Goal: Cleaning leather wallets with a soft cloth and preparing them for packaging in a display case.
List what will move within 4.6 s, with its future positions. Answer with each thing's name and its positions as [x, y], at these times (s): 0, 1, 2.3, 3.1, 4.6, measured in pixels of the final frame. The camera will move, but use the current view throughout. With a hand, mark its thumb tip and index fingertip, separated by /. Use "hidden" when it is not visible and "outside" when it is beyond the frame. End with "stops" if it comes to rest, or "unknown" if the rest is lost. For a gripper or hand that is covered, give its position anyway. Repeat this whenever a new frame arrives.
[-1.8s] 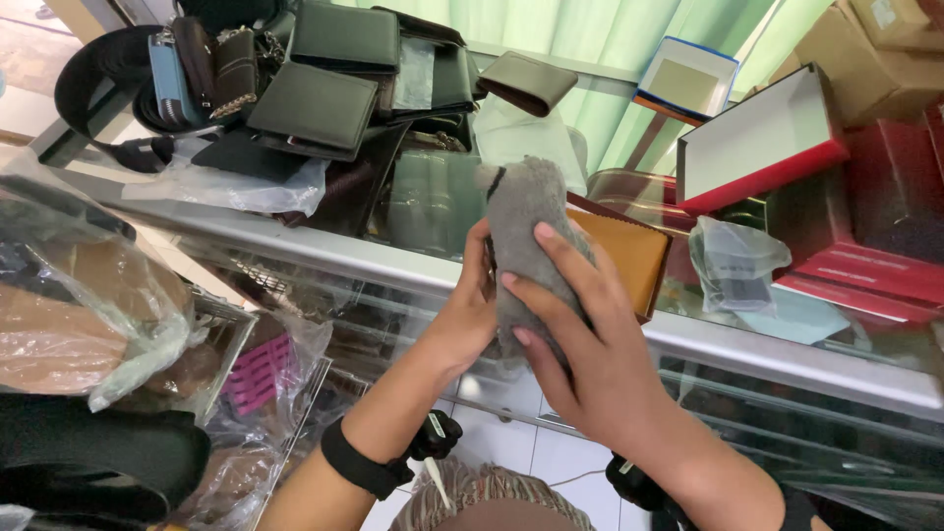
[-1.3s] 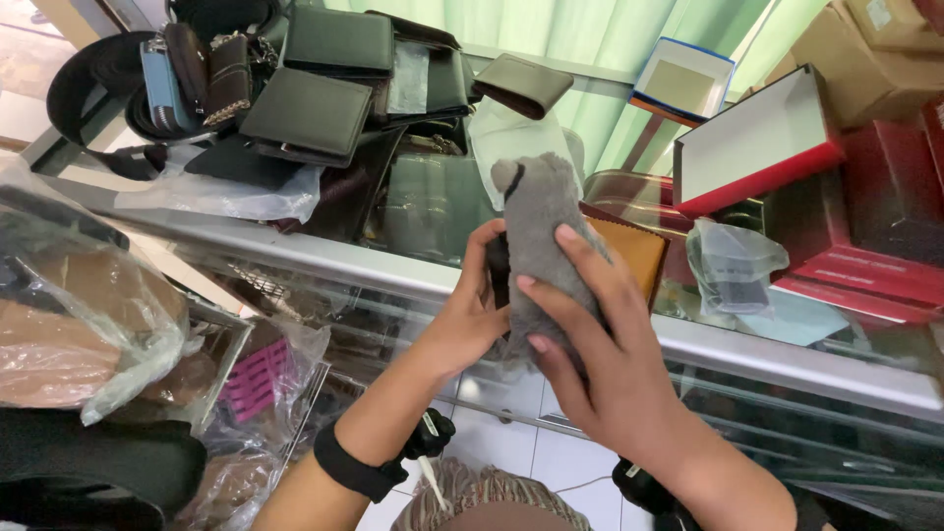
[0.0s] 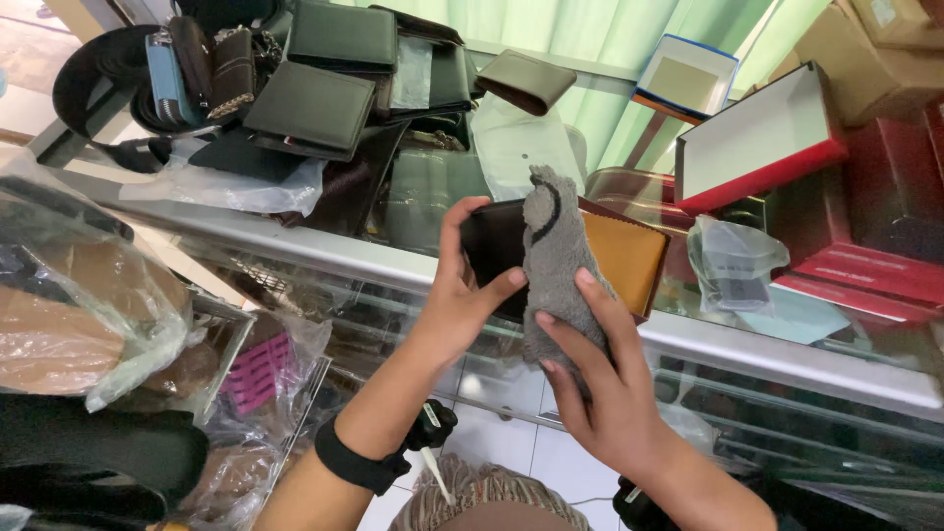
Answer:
grey cleaning cloth: [558, 268] [583, 258] [526, 279] [529, 271] [524, 375]
black leather wallet: [501, 254] [522, 282] [473, 270] [473, 262] [422, 271]
left hand: [527, 278]/[485, 200] [546, 311]/[504, 229] [497, 294]/[456, 224] [499, 281]/[459, 214] [422, 278]/[374, 209]
right hand: [551, 361]/[547, 319] [573, 343]/[576, 297] [525, 376]/[515, 337] [525, 368]/[515, 326] [542, 357]/[510, 322]

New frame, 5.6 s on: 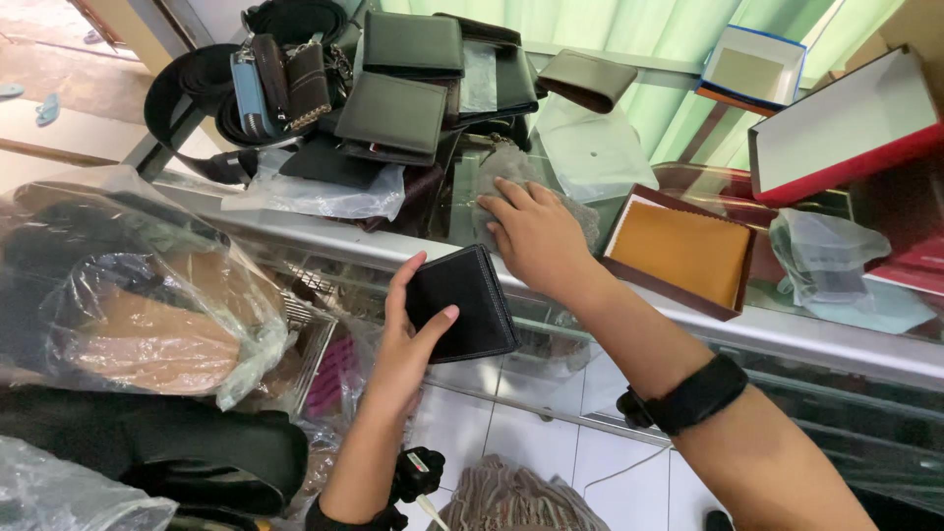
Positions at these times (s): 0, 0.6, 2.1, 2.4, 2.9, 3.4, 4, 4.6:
black leather wallet: [462, 305] [580, 294] [806, 234] [804, 230] [787, 240] [720, 265] [753, 265] [727, 268]
orange wrapping cloth: [680, 252] [680, 252] [632, 252] [699, 264] [703, 247] [669, 238] [677, 230] [650, 272]
left hand: [452, 313]/[422, 256] [574, 298]/[542, 222] [685, 281]/[666, 281] [680, 260]/[669, 254] [670, 233]/[682, 216] [642, 225]/[662, 209] [581, 188]/[609, 173] [630, 248]/[626, 199]
right hand: [492, 229]/[482, 200] [622, 289]/[620, 227] [886, 250]/[869, 219] [880, 248]/[865, 217] [866, 256]/[846, 217] [787, 266]/[758, 238] [821, 270]/[782, 232] [793, 262]/[750, 225]

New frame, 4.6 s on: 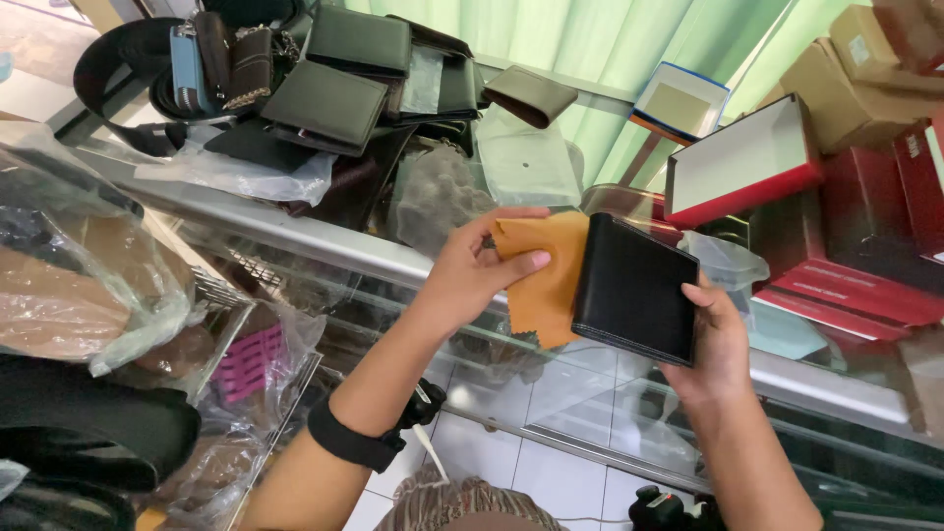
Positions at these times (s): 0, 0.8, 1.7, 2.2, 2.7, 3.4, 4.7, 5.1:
black leather wallet: [637, 289] [630, 278] [562, 307] [552, 315] [553, 302] [559, 307] [541, 275] [557, 264]
orange wrapping cloth: [543, 276] [566, 340] [547, 240] [555, 247] [557, 241] [550, 290] [546, 272] [560, 263]
left hand: [542, 258]/[545, 214] [559, 339]/[574, 286] [548, 314]/[551, 284] [539, 312]/[551, 284] [539, 319]/[542, 268] [535, 322]/[548, 302] [541, 300]/[523, 232] [549, 295]/[515, 224]
right hand: [690, 287]/[661, 252] [690, 279]/[660, 255] [611, 299]/[611, 270] [591, 321]/[586, 280] [601, 307]/[601, 278] [612, 318]/[607, 287] [590, 324]/[582, 298] [645, 256]/[634, 227]

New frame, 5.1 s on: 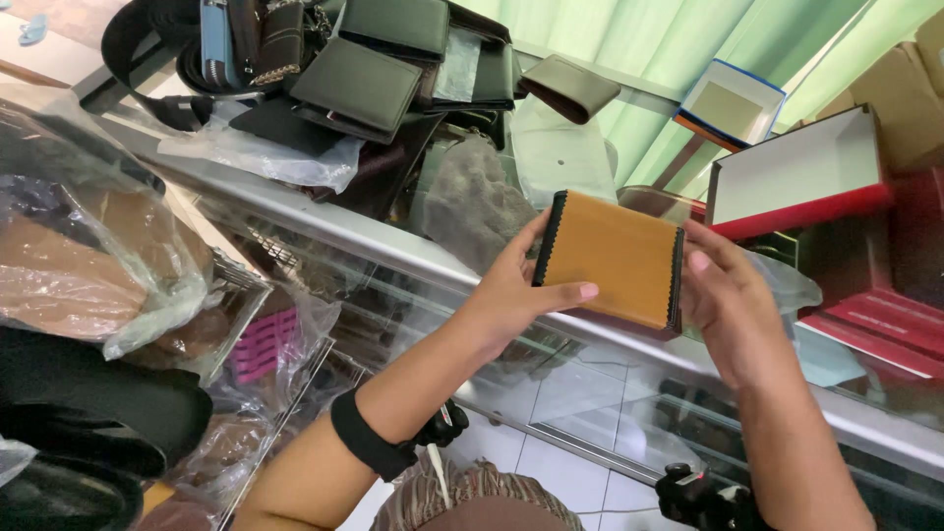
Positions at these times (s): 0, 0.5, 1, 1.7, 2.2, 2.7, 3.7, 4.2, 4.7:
brown box tray: [619, 317] [619, 317] [598, 284] [608, 275] [610, 271] [619, 259] [619, 308] stops
red and black box lid with yellow sticker: [797, 173] [797, 173] [797, 173] [797, 173] [797, 173] [775, 159] [693, 207] [661, 240] [649, 243]
left hand: [590, 293]/[555, 214] [590, 325]/[544, 203] [543, 313]/[553, 229] [551, 325]/[567, 287] [555, 316]/[566, 262] [565, 302]/[560, 268] [590, 280]/[579, 202] [539, 203]/[578, 192] [604, 299]/[564, 202]
right hand: [695, 258]/[683, 226] [666, 266]/[660, 226] [652, 271]/[658, 235] [633, 281]/[653, 244] [754, 264]/[761, 234] [796, 220]/[783, 179] [732, 232]/[689, 240] [762, 245]/[745, 196] [720, 279]/[703, 261]

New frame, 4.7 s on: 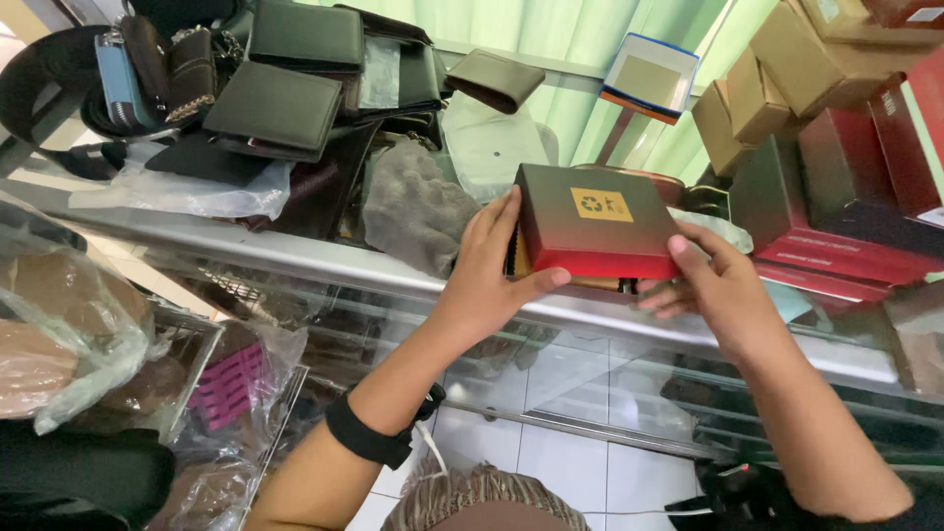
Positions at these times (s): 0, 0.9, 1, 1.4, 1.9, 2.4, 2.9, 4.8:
red and black box lid with yellow sticker: [597, 218] [586, 237] [586, 235] [593, 232] [586, 233] [591, 244] [588, 249] outside
left hand: [567, 280]/[514, 189] [541, 300]/[537, 208] [542, 296]/[538, 209] [548, 298]/[541, 202] [544, 296]/[530, 211] [546, 302]/[552, 232] [560, 315]/[546, 230] outside
right hand: [677, 241]/[660, 225] [630, 281]/[649, 238] [629, 283]/[649, 239] [619, 308]/[647, 220] [620, 315]/[626, 237] [618, 329]/[636, 255] [645, 283]/[657, 244] outside

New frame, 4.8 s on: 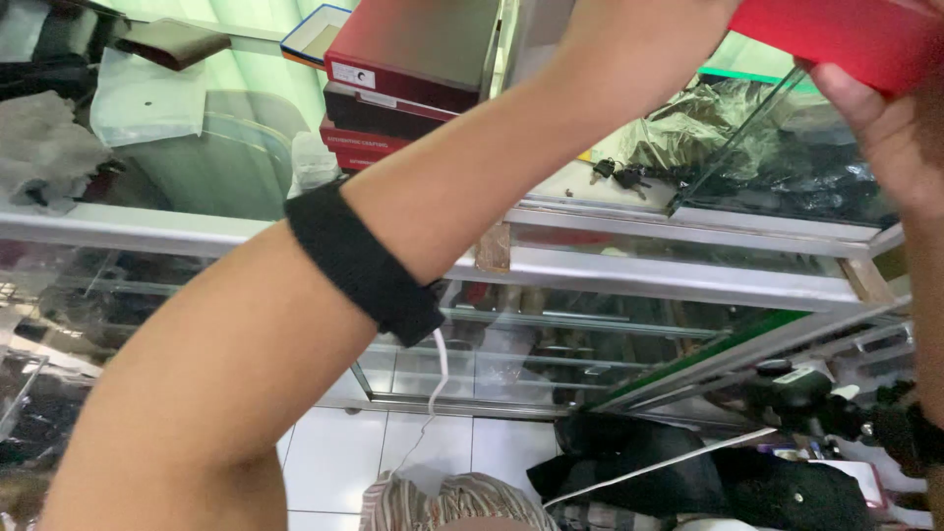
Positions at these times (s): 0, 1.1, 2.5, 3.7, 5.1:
red and black box lid with yellow sticker: [833, 32] outside outside hidden hidden
large red and black box with white label: [420, 41] [420, 41] [420, 41] [420, 41] [673, 85]
left hand: outside/[718, 15] [819, 49]/outside [760, 136]/outside [389, 181]/[375, 135] [275, 222]/[259, 176]
right hand: [857, 73]/[874, 8] outside outside [491, 142]/[517, 111] [710, 260]/[711, 248]

